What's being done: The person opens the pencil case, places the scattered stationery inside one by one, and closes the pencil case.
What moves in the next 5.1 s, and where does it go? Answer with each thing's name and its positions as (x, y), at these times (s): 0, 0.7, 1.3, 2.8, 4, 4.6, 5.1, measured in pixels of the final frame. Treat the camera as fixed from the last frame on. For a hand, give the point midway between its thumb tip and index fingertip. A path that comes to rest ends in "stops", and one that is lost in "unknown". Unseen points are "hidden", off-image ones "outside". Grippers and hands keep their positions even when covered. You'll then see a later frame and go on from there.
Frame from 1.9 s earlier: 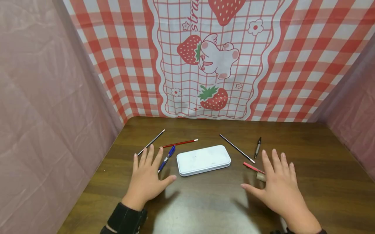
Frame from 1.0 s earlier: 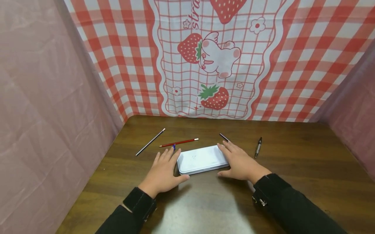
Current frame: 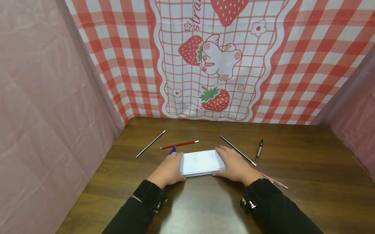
white pencil case: (202, 162) (207, 166) (208, 167) (205, 173) (210, 170) (212, 174) (213, 174)
left hand: (188, 165) (191, 165) (191, 168) (196, 171) (194, 170) (194, 172) (194, 176)
right hand: (217, 160) (223, 162) (225, 164) (216, 176) (231, 164) (232, 161) (238, 157)

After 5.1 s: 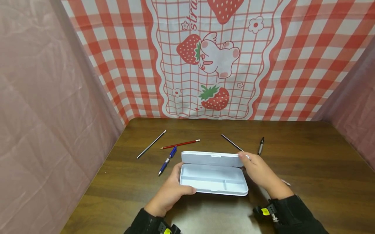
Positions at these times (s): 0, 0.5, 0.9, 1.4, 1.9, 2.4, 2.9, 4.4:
left hand: (195, 175) (199, 179) (199, 180) (196, 175) (195, 182) stops
right hand: (238, 155) (247, 153) (246, 151) (243, 157) (239, 158) (240, 158) (255, 151) (269, 176)

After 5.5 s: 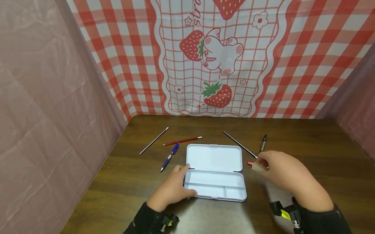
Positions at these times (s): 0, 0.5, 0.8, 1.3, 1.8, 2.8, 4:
beige eraser: (258, 168) (241, 177) (229, 188) (227, 193) (229, 193) (235, 191) (235, 191)
right hand: (260, 169) (242, 179) (232, 189) (232, 193) (234, 193) (236, 188) (242, 182)

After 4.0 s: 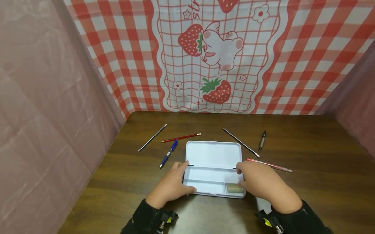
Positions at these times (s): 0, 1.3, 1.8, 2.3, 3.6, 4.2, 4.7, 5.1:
red pen: (270, 165) (267, 166) (264, 166) (259, 160) (224, 158) (212, 175) (211, 179) (211, 179)
right hand: (242, 179) (273, 169) (268, 169) (261, 162) (227, 159) (219, 175) (216, 178) (216, 180)

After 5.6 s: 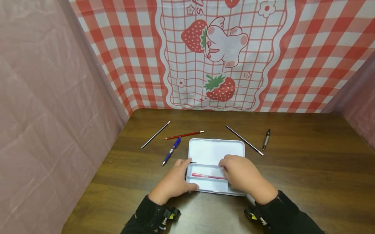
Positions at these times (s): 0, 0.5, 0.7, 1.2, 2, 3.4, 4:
gray drawing compass: (267, 139) (267, 139) (267, 139) (265, 137) (263, 135) (259, 136) (252, 137)
right hand: (225, 168) (249, 152) (256, 149) (264, 141) (267, 146) (262, 149) (257, 146)

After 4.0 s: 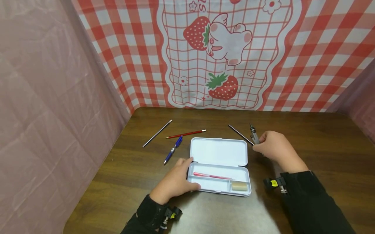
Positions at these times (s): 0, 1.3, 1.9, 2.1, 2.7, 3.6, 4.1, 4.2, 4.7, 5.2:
gray drawing compass: (255, 136) (210, 169) (206, 183) stops
right hand: (260, 146) (222, 176) (216, 186) (216, 186) (215, 184) (220, 171) (243, 146) (247, 143) (250, 136) (250, 139)

